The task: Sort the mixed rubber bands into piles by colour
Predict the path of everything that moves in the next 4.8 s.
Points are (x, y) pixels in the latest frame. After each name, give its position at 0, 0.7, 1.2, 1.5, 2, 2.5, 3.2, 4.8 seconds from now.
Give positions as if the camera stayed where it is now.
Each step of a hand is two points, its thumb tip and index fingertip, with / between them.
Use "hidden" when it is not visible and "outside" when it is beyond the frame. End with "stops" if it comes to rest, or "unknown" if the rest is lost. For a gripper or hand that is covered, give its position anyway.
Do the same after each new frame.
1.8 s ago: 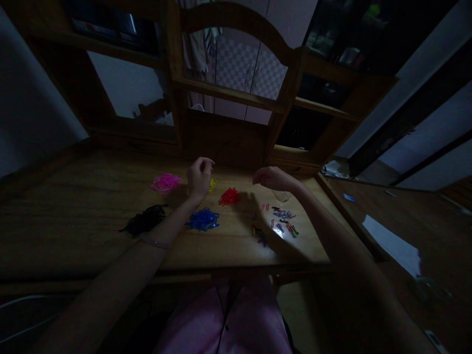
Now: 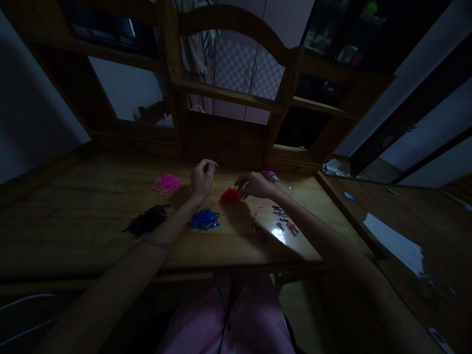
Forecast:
small bunch of pink rubber bands: (260, 207) (259, 205) (278, 204) (279, 207) (286, 209) (284, 203) (285, 203) (182, 163)
left hand: (213, 163)/(218, 167) (212, 163)/(218, 166) (213, 164)/(219, 167) (213, 164)/(218, 167) (213, 164)/(218, 167) (213, 164)/(218, 167) (214, 164)/(219, 168) (233, 185)/(232, 188)
right hand: (240, 192)/(236, 189) (262, 208)/(259, 205) (285, 205)/(279, 203) (284, 211)/(279, 209) (287, 211)/(286, 210) (286, 205)/(286, 201) (284, 198)/(288, 201) (185, 162)/(183, 161)

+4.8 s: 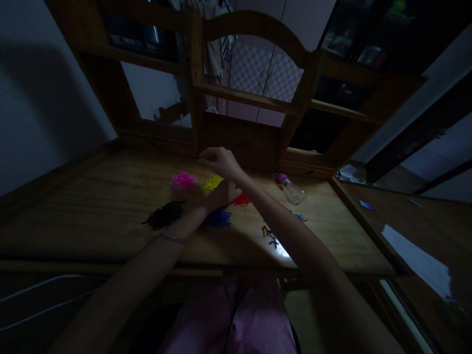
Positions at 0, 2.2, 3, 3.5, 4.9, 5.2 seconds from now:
black rubber band: hidden hidden (295, 212) (289, 208) (164, 209) hidden
right hand: (201, 161)/(200, 160) (253, 185)/(249, 183) (298, 213)/(295, 211) (296, 214)/(290, 208) (166, 207)/(169, 200) (242, 178)/(242, 175)

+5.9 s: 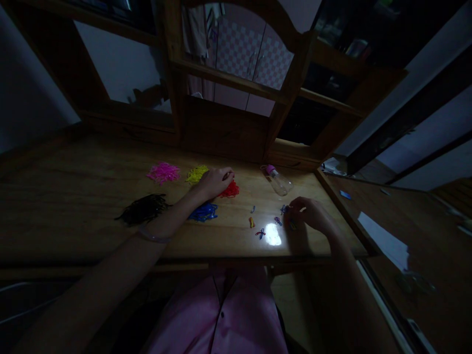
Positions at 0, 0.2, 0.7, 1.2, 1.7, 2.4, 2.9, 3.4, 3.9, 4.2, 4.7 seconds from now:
small bunch of blue rubber bands: (284, 209) (285, 209) (286, 209) (287, 208) (288, 206) (288, 208) (289, 220) (264, 225) (259, 229) stops
right hand: (291, 210)/(291, 207) (291, 214)/(290, 212) (293, 211)/(286, 205) (291, 211)/(291, 208) (292, 210)/(291, 208) (291, 209)/(287, 208) (292, 222)/(291, 221) (269, 230)/(267, 228) (265, 231)/(263, 228) (272, 234)/(270, 230) (268, 237)/(262, 237)

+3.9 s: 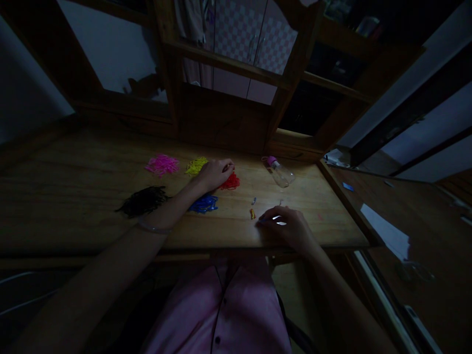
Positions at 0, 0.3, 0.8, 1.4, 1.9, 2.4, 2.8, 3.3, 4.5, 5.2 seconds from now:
small bunch of blue rubber bands: (260, 220) (263, 222) (262, 223) (266, 221) (240, 197) (203, 199) hidden hidden hidden hidden
blue rubber band: hidden hidden hidden (254, 221) (254, 221) (254, 221) (254, 221) hidden (227, 208) (218, 210)
right hand: (266, 222)/(264, 220) (273, 225)/(271, 221) (269, 228)/(263, 228) (271, 223)/(271, 220) (241, 200)/(243, 198) (205, 197)/(202, 194) (233, 192)/(230, 192) (262, 209)/(256, 206) (235, 209)/(229, 209) (274, 224)/(264, 219)

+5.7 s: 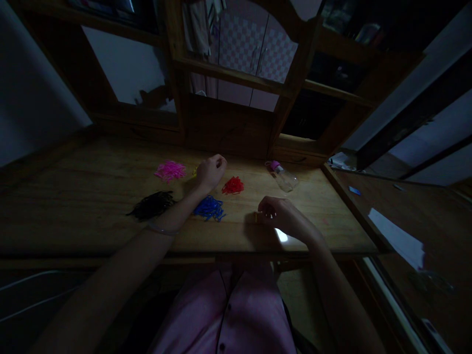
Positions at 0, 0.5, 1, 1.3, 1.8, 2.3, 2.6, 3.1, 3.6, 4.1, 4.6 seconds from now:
black rubber band: (263, 213) (269, 212) (275, 211) hidden hidden hidden hidden hidden hidden hidden hidden
pink rubber band: hidden hidden hidden hidden (282, 214) (282, 214) (282, 214) (282, 214) (286, 214) (255, 181) (182, 164)
left hand: (224, 161)/(226, 164) (225, 161)/(227, 164) (226, 161)/(227, 165) (226, 162)/(228, 165) (226, 161)/(228, 165) (254, 221)/(255, 219) (250, 217)/(250, 220) (244, 188)/(245, 186) (290, 215)/(289, 220) (259, 181)/(254, 182) (189, 163)/(182, 164)
right hand: (265, 218)/(262, 214) (259, 223)/(259, 221) (277, 215)/(278, 214) (271, 219)/(264, 216) (264, 206)/(260, 205) (263, 175)/(262, 176) (308, 199)/(303, 199) (327, 205)/(321, 204) (324, 207)/(318, 206) stops

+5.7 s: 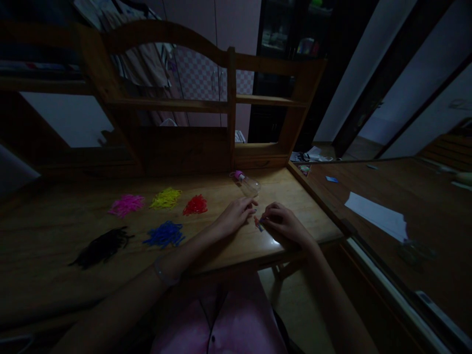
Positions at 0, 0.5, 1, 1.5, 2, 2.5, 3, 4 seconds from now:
blue rubber band: (264, 216) (268, 209) (270, 206) (270, 208) (269, 207) (269, 208) (184, 232) hidden
blue rubber band: hidden (247, 213) (248, 212) hidden hidden hidden (162, 228) hidden
pink rubber band: hidden (255, 218) (255, 218) (255, 217) (202, 192) (113, 199) hidden hidden
left hand: (254, 210)/(259, 206) (248, 209)/(251, 205) (248, 211)/(252, 209) (254, 216)/(258, 215) (199, 195)/(204, 189) (121, 202)/(117, 198) (161, 228)/(162, 225) (138, 238)/(142, 233)
right hand: (265, 221)/(262, 220) (271, 212)/(270, 209) (274, 207)/(272, 207) (274, 208)/(271, 207) (275, 209)/(271, 208) (274, 210)/(272, 209) (188, 230)/(189, 230) (267, 221)/(270, 215)

